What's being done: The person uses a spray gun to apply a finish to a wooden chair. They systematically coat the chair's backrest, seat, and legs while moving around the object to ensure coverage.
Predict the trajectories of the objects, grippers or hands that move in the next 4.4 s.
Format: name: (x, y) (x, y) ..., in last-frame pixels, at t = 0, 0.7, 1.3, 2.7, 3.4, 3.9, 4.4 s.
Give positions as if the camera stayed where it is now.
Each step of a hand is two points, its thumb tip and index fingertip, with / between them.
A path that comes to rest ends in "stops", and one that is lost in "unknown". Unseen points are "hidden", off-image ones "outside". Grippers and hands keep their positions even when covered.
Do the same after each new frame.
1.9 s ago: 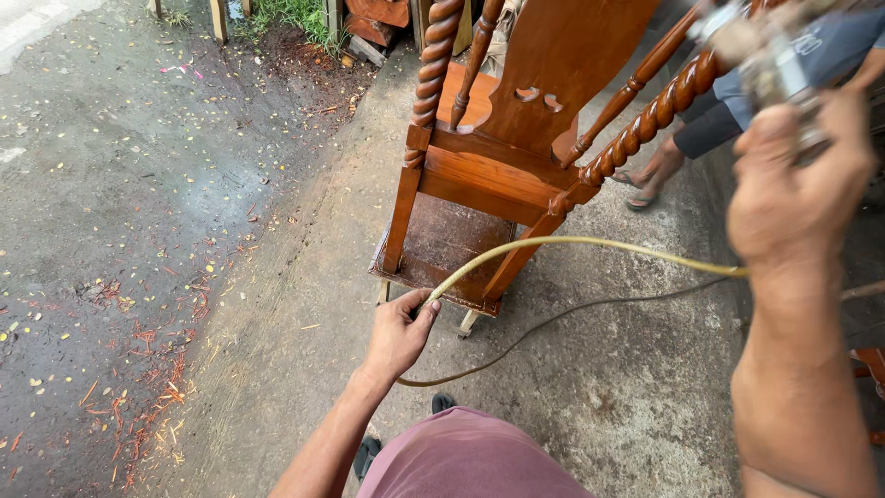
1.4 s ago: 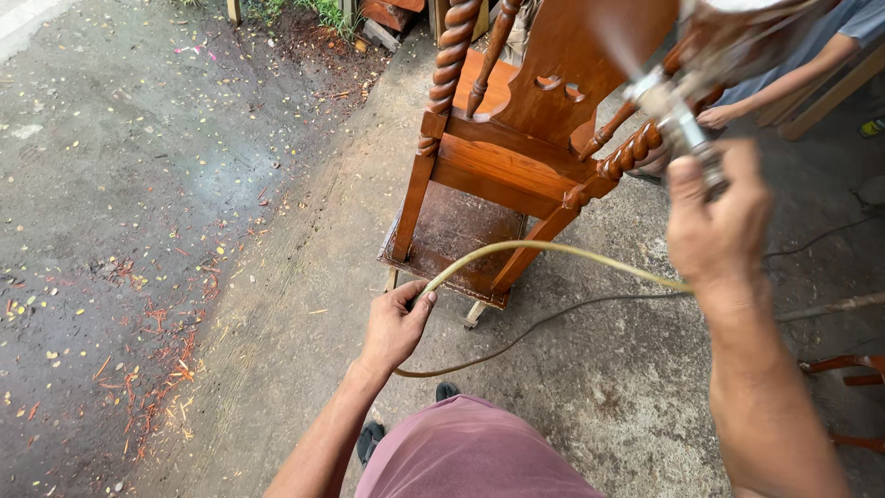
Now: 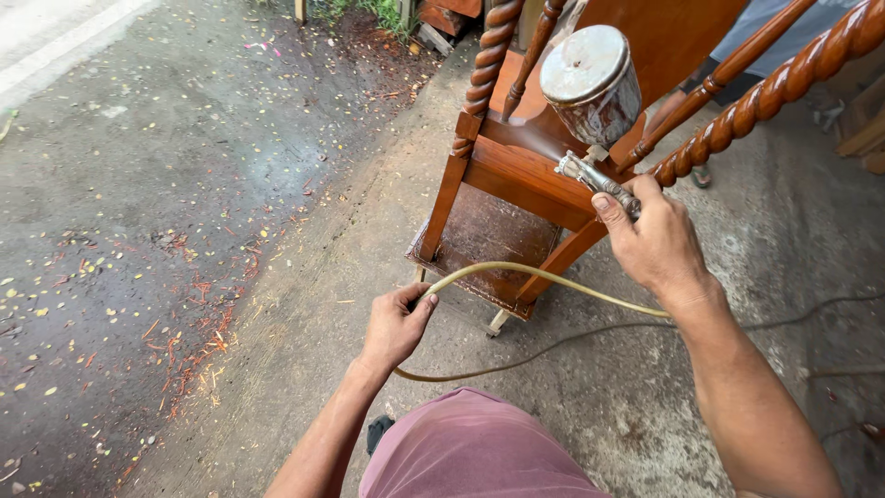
metal spray gun with paint cup: (595, 149) outside (588, 87) (614, 52) (653, 12) outside outside
yellow air hose: (526, 270) (576, 136) (539, 191) (546, 159) (658, 66) (557, 158) (546, 160)
left hand: (433, 298)/(432, 291) (481, 245)/(472, 238) (496, 240)/(488, 237) (483, 194)/(480, 195) (499, 153)/(500, 154) (463, 156)/(465, 163) (442, 151)/(441, 160)
right hand: (603, 194)/(624, 198) outside (608, 130)/(609, 132) (609, 97)/(628, 107) outside outside/(681, 14) outside/(732, 0)

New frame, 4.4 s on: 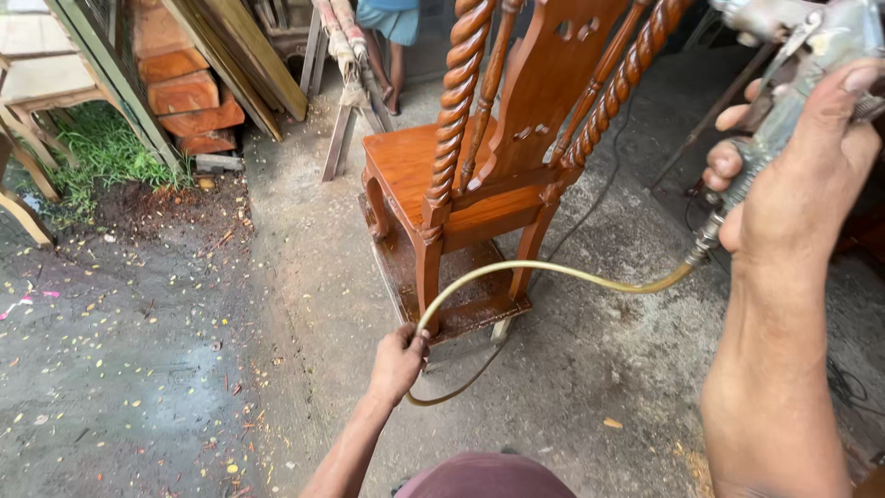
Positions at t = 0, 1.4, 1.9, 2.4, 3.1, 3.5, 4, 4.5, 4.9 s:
metal spray gun with paint cup: (823, 48) (542, 170) (485, 66) (479, 182) (625, 185) (627, 183) (730, 135) (755, 110) (662, 140)
yellow air hose: (532, 264) (487, 303) (467, 279) (446, 314) (494, 293) (496, 303) (515, 268) (517, 276) (508, 286)
right hand: (860, 105)/(770, 109) (517, 208)/(539, 225) (469, 62)/(528, 68) (462, 227)/(491, 240) (596, 226)/(591, 240) (610, 218)/(604, 232) (770, 175)/(695, 150) (775, 138)/(706, 155) (686, 170)/(632, 193)

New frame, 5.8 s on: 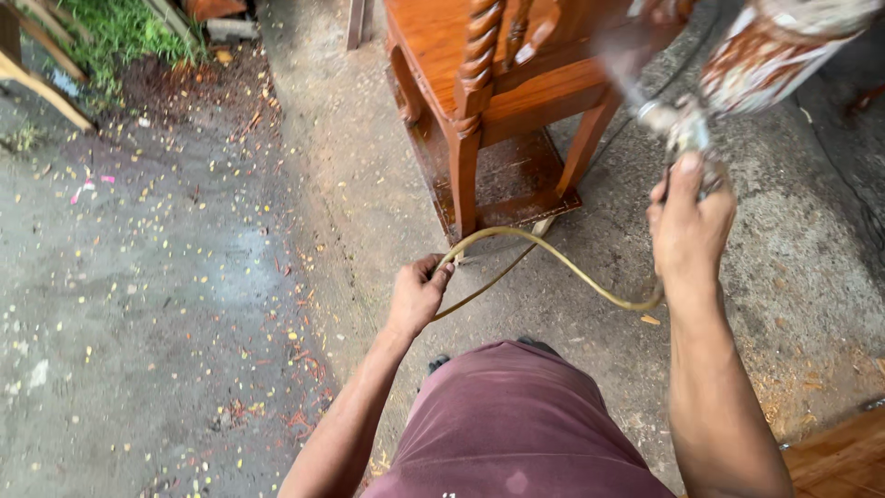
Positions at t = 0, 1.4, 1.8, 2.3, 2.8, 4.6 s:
metal spray gun with paint cup: (705, 111) hidden outside (413, 165) (412, 230) hidden
yellow air hose: (526, 235) (555, 109) (461, 177) (393, 245) (379, 286) (513, 159)
left hand: (450, 266)/(450, 263) (432, 190)/(443, 192) (403, 208)/(409, 215) (374, 263)/(379, 269) (360, 305)/(361, 311) (385, 222)/(401, 220)
right hand: (685, 155)/(667, 173) outside (420, 9)/(473, 36) (388, 202)/(421, 204) (390, 257)/(416, 262) outside

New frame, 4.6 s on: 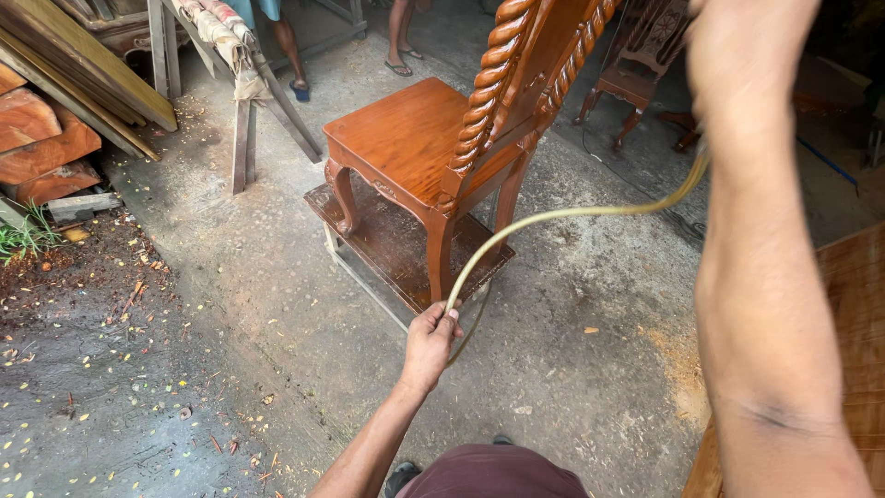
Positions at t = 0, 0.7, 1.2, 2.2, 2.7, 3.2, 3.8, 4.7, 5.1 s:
metal spray gun with paint cup: hidden (690, 28) (645, 125) (602, 215) (623, 104) (578, 102) (475, 3) (431, 85) (450, 102)
yellow air hose: (553, 214) (560, 244) (604, 170) (587, 255) (621, 147) (596, 121) (519, 164) (505, 126) (507, 123)
left hand: (453, 314)/(462, 307) (474, 321)/(480, 323) (518, 260)/(516, 255) (567, 266)/(557, 265) (589, 139)/(585, 145) (553, 128)/(562, 133) (539, 188)/(538, 192) (554, 121)/(558, 125) (552, 117)/(555, 123)
right hand: outside (692, 34)/(687, 63) unknown

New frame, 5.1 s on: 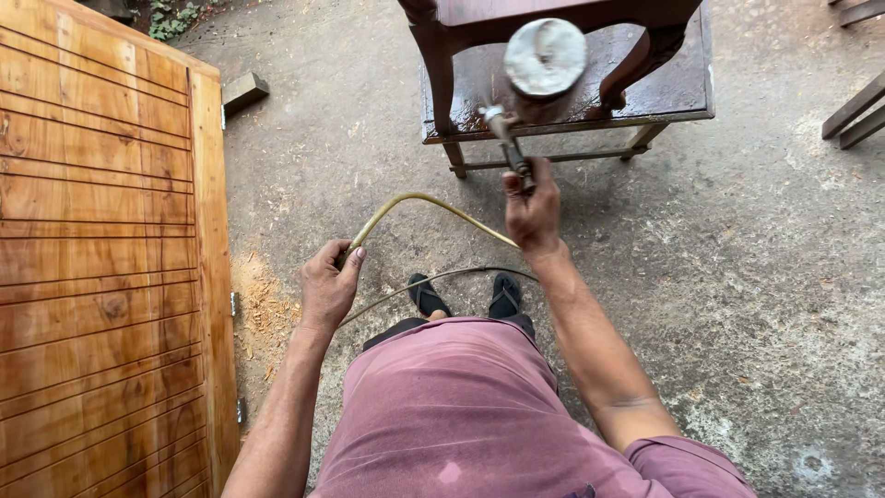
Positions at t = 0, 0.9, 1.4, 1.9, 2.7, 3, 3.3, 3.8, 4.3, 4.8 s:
metal spray gun with paint cup: (523, 108) (643, 69) (529, 134) (489, 108) (507, 101) (511, 63) (551, 46) (506, 122) (471, 150) (562, 123)
yellow air hose: (429, 199) (471, 198) (401, 231) (374, 225) (381, 221) (404, 217) (411, 201) (406, 238) (407, 222) (450, 194)
left hand: (360, 250)/(356, 252) (375, 252)/(373, 250) (332, 268)/(326, 260) (309, 274)/(304, 268) (323, 267)/(319, 258) (328, 278)/(325, 266) (322, 277)/(319, 265) (346, 280)/(343, 266) (366, 278)/(365, 266) (359, 256)/(361, 244)
right hand: (512, 176)/(519, 172) (632, 123)/(626, 123) (519, 168)/(504, 179) (499, 120)/(475, 146) (521, 122)/(488, 141) (536, 63)/(509, 95) outside/(536, 44) (497, 154)/(495, 173) (466, 205)/(482, 189) (503, 220)/(537, 188)

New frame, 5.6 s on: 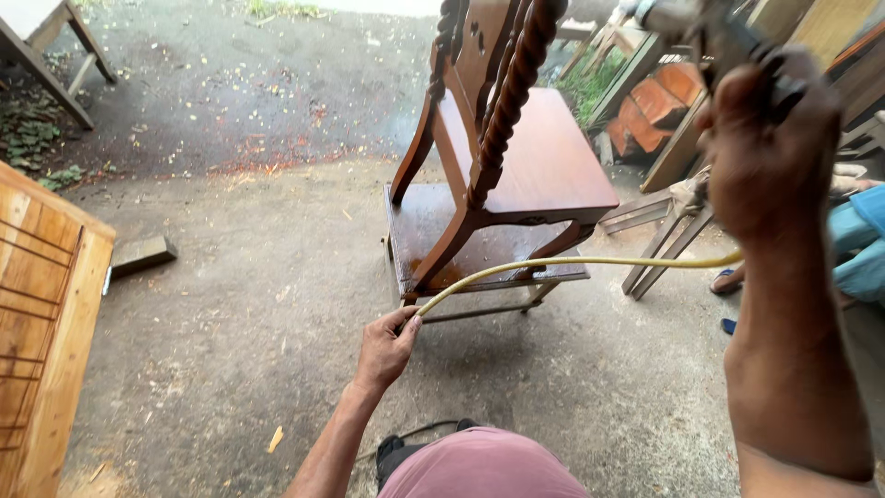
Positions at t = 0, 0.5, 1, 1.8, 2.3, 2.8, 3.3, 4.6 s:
metal spray gun with paint cup: (726, 35) (864, 53) (746, 56) (777, 103) (552, 254) (546, 277) (540, 299) (704, 285)
yellow air hose: (546, 260) (558, 211) (465, 226) (548, 176) (482, 288) (488, 301) (490, 317) (567, 322)
left hand: (416, 319)/(419, 310) (391, 310)/(394, 302) (339, 299)/(342, 293) (400, 213)/(394, 202) (435, 303)/(432, 295) (451, 339)/(450, 325) (458, 343)/(454, 334) (522, 330)/(516, 322)
right hand: (742, 74)/(731, 104) outside/(838, 22) (833, 4)/(729, 42) (740, 70)/(716, 66) (551, 296)/(548, 297) (527, 297)/(546, 294) (525, 321)/(530, 328) (719, 305)/(678, 303)

